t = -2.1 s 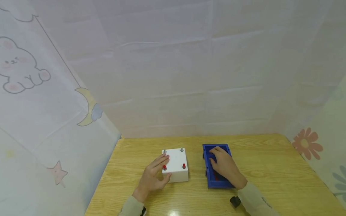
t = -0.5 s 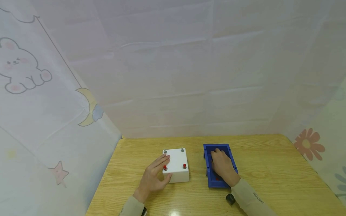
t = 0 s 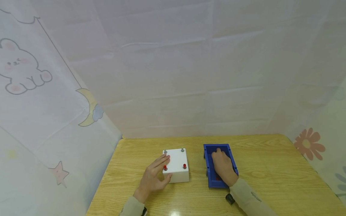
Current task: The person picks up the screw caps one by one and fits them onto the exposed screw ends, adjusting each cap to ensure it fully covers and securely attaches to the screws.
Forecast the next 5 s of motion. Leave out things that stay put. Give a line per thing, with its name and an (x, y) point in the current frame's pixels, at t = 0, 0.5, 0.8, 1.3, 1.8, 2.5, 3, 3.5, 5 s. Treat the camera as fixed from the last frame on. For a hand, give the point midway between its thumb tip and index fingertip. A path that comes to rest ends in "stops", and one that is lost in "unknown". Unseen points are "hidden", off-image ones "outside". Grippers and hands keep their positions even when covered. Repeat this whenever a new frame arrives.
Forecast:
red screw cap: hidden hidden hidden hidden (214, 155) (214, 154) (212, 150) (208, 147) (199, 145)
right hand: (219, 160) (219, 160) (219, 159) (218, 158) (219, 157) (216, 155) (212, 152) (208, 149) (199, 146)

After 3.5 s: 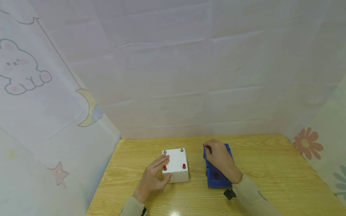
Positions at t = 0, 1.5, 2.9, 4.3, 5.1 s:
red screw cap: (208, 146) (199, 144) (190, 143) (183, 137) (180, 135)
right hand: (208, 149) (199, 146) (190, 145) (183, 138) (179, 136)

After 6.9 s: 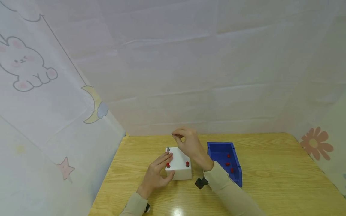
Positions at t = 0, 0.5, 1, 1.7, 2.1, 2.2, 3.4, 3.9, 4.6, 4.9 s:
red screw cap: (176, 136) (174, 137) (173, 137) (172, 139) (172, 140) (172, 140) (170, 142) (170, 143) (170, 147) (169, 147)
right hand: (176, 136) (174, 137) (173, 138) (173, 139) (172, 140) (172, 141) (170, 143) (171, 144) (170, 148) (171, 148)

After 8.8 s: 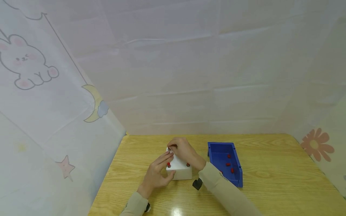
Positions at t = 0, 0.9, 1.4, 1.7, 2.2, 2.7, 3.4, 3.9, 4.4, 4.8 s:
right hand: (171, 148) (172, 148) (172, 148) (172, 148) (171, 148) (171, 148) (173, 146) (177, 145) (182, 144) (186, 143)

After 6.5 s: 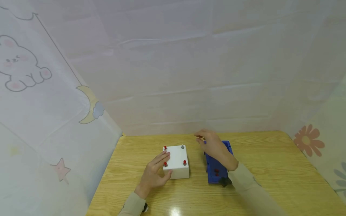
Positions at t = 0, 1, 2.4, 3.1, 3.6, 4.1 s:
right hand: (199, 139) (210, 139) (215, 152) (216, 158) (216, 163) (217, 166)

